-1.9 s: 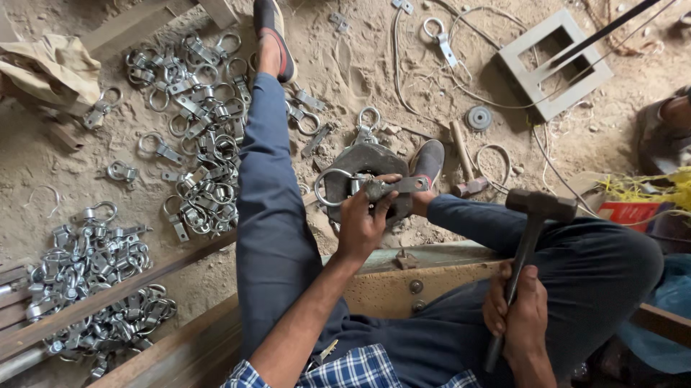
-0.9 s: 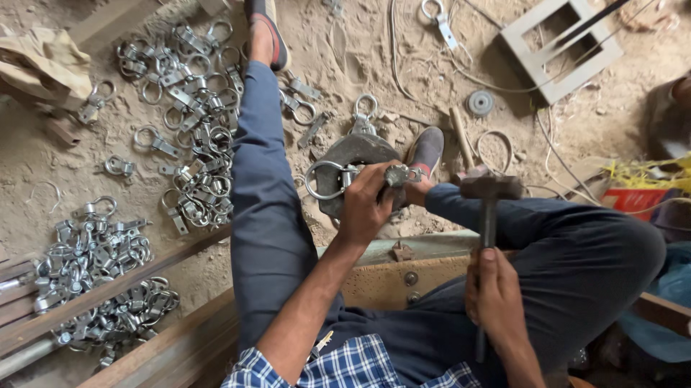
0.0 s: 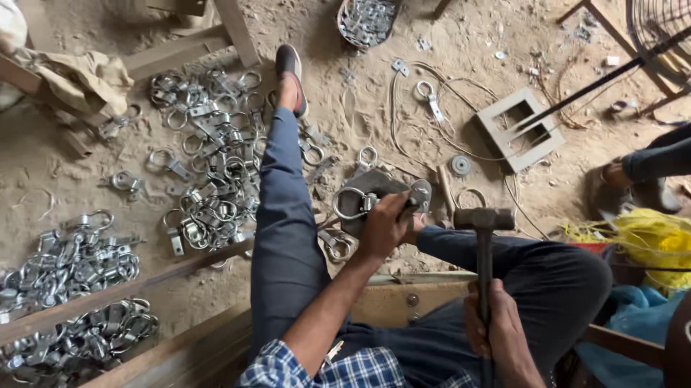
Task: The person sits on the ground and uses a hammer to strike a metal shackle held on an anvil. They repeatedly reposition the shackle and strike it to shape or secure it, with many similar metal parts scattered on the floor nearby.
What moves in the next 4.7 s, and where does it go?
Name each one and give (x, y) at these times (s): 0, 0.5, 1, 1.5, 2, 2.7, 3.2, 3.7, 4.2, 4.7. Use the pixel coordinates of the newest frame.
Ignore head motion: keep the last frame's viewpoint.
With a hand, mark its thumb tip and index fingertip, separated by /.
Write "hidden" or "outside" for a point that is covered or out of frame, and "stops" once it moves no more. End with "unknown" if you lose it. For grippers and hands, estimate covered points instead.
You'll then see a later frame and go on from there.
black-handled sledge hammer: (484, 257) (496, 251) (494, 250) (479, 234) (469, 234) (507, 246) (488, 240) (654, 300) (468, 255) (491, 242)
steel ring shackle with strap: (368, 202) (383, 190) (382, 191) (379, 195) (369, 198) (383, 187) (373, 189) (372, 193) (374, 193) (381, 185)
short steel punch: (412, 202) (398, 193) (406, 196) (424, 199) (422, 198) (398, 192) (413, 195) (423, 197) (406, 194) (400, 187)
left hand: (413, 209)/(412, 193) (417, 195)/(416, 185) (422, 200)/(420, 189) (420, 207)/(422, 187) (416, 208)/(418, 188) (417, 194)/(415, 185) (419, 201)/(417, 185) (421, 206)/(421, 186) (414, 201)/(413, 189) (416, 189)/(416, 180)
right hand: (498, 276)/(468, 296) (508, 267)/(481, 281) (506, 264)/(480, 280) (488, 264)/(476, 280) (474, 264)/(466, 268) (515, 263)/(488, 276) (490, 261)/(471, 275) (582, 263)/(550, 270) (476, 280)/(462, 297) (497, 263)/(474, 277)

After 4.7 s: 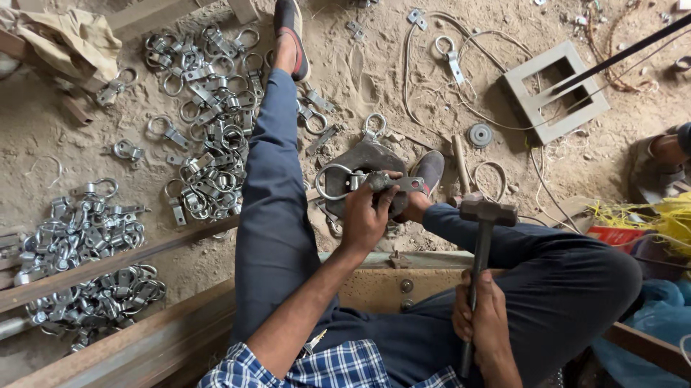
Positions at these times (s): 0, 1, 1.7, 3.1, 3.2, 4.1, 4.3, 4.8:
black-handled sledge hammer: (483, 246) (634, 257) (463, 263) (474, 258) (475, 258) (478, 208) (554, 199) (519, 213)
short steel punch: (379, 183) (411, 181) (378, 172) (397, 174) (398, 175) (420, 179) (408, 176) (395, 170)
left hand: (397, 187)/(398, 176) (408, 190)/(408, 168) (385, 174)/(386, 167) (404, 181)/(404, 170) (403, 182)/(404, 168) (409, 197)/(416, 166) (404, 187)/(404, 165) (393, 182)/(391, 163)
right hand: (487, 270)/(461, 283) (533, 293)/(520, 280) (478, 286)/(446, 303) (487, 280)/(456, 295) (486, 280)/(456, 296) (472, 249)/(473, 249) (561, 266)/(543, 261) (529, 252)/(496, 265)

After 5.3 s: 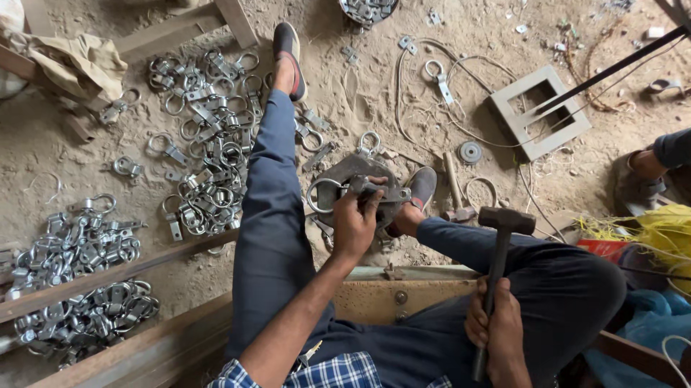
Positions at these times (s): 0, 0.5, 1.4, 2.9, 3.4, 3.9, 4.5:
black-handled sledge hammer: (500, 255) (492, 258) (462, 227) (583, 232) (471, 237) (497, 240) (465, 253)
steel ring shackle with strap: (344, 193) (347, 197) (347, 212) (344, 199) (342, 197) (345, 197) (347, 196)
short steel punch: (362, 189) (370, 189) (396, 215) (395, 199) (392, 197) (368, 196) (386, 201)
left hand: (382, 191)/(380, 183) (390, 194)/(388, 185) (393, 217)/(393, 189) (393, 211)/(392, 187) (396, 215)/(394, 191) (386, 198)/(388, 187) (394, 209)/(391, 194)
right hand: (505, 278)/(477, 292) (500, 277)/(472, 293) (465, 265)/(452, 284) (494, 282)/(492, 274) (476, 288)/(481, 278) (494, 267)/(470, 266) (467, 277)/(446, 288)

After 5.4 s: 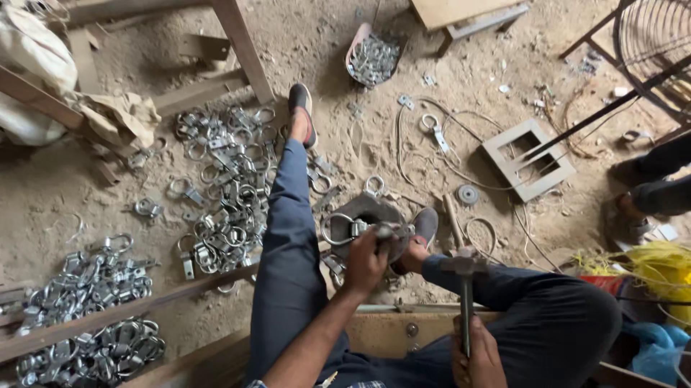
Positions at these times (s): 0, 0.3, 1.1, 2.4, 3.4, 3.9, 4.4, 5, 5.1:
black-handled sledge hammer: (465, 293) (478, 293) (463, 291) (460, 220) (473, 284) (468, 283) (566, 226) (495, 192) (575, 248)
steel ring shackle with strap: (357, 228) (358, 227) (356, 230) (365, 221) (365, 241) (371, 246) (361, 261) (366, 258) (368, 261)
short steel punch: (383, 234) (372, 223) (399, 224) (411, 215) hidden hidden hidden hidden hidden
left hand: (392, 241)/(391, 229) (390, 227)/(389, 218) (401, 232)/(399, 216) (411, 237)/(411, 217) (377, 327)/(384, 317) (338, 259)/(339, 259) (328, 276)/(332, 282) (335, 274)/(336, 277) (337, 276)/(338, 279)
right hand: (476, 317)/(453, 327) (488, 311)/(463, 323) (470, 306)/(453, 325) (466, 270)/(464, 272) (483, 296)/(465, 314) (479, 298)/(464, 317) (488, 283)/(479, 293) (492, 253)/(485, 275) (542, 270)/(526, 267)

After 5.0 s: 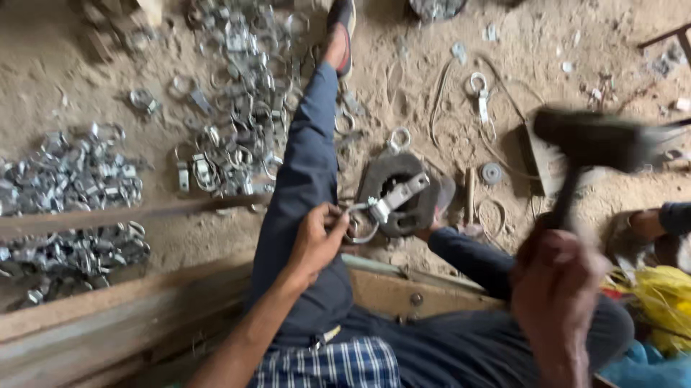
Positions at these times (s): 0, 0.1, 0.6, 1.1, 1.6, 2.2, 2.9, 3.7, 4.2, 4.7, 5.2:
black-handled sledge hammer: (575, 172) (649, 252) (466, 211) (468, 230) (461, 237) (459, 243) (456, 243) (448, 243) (449, 245) (458, 229) (448, 224)
steel ring shackle with strap: (380, 209) (382, 213) (385, 199) (383, 221) (384, 218) (376, 227) (377, 222) (379, 212) (412, 151) (376, 221) (371, 229)
left hand: (346, 218)/(345, 221) (348, 220)/(347, 224) (361, 223)/(361, 219) (367, 263)/(374, 248) (365, 252)/(368, 247) (362, 264)/(361, 261) (360, 262)/(359, 257) (368, 243)/(365, 242) (412, 182)/(407, 177) (358, 255)/(359, 254) (360, 269)/(360, 264)
right hand: (550, 237)/(526, 257) (598, 266)/(578, 259) (471, 238)/(458, 263) (474, 257)/(458, 274) (465, 263)/(449, 280) (465, 265)/(448, 284) (461, 264)/(443, 279) (455, 266)/(437, 287) (456, 268)/(439, 289) (462, 258)/(447, 273) (453, 259)/(448, 264)

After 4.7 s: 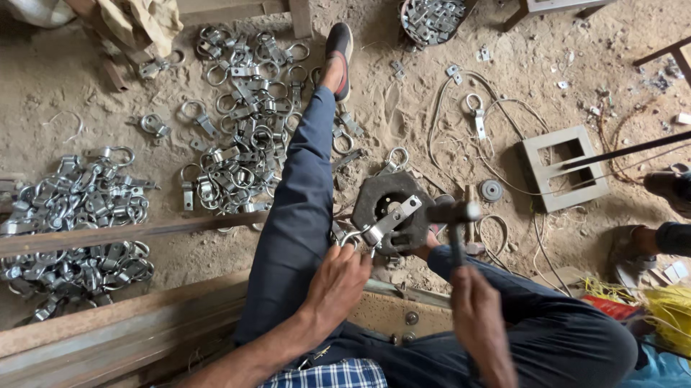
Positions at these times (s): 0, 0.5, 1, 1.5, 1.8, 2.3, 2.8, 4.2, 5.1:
black-handled sledge hammer: (456, 239) (446, 234) (546, 258) (482, 247) (551, 246) (490, 215) (531, 234) (465, 218) (487, 238)
steel ring shackle with strap: (376, 232) (370, 240) (384, 226) (389, 228) (379, 238) (385, 229) (377, 231) (378, 233) (404, 200)
dark hexagonal anvil block: (393, 211) (393, 211) (393, 211) (393, 211) (393, 211) (393, 211) (393, 211) (398, 214) (414, 201)
left hand: (358, 266)/(359, 265) (360, 280)/(359, 275) (369, 259)/(367, 258) (371, 249)/(374, 264) (349, 245)/(355, 259) (354, 236)/(361, 250) (365, 268)/(366, 263) (343, 245)/(358, 252) (389, 182)/(379, 176)
right hand: (460, 268)/(446, 283) (452, 269)/(447, 274) (532, 275)/(491, 273) (485, 274)/(467, 293) (522, 280)/(513, 293) (488, 249)/(477, 272) (523, 283)/(501, 286) (426, 231)/(441, 228) (457, 241)/(458, 245)

